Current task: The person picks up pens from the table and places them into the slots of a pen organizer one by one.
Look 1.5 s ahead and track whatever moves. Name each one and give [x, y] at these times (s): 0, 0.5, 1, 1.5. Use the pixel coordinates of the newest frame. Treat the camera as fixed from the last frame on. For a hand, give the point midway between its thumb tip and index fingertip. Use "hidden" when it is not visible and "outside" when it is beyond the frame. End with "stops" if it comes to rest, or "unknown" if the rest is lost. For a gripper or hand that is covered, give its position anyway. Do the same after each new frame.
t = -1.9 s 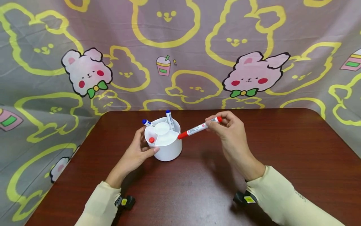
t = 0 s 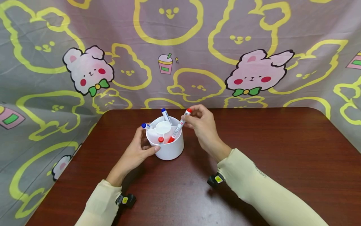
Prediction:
right hand: [184, 115] [181, 117] [178, 122] [177, 126]

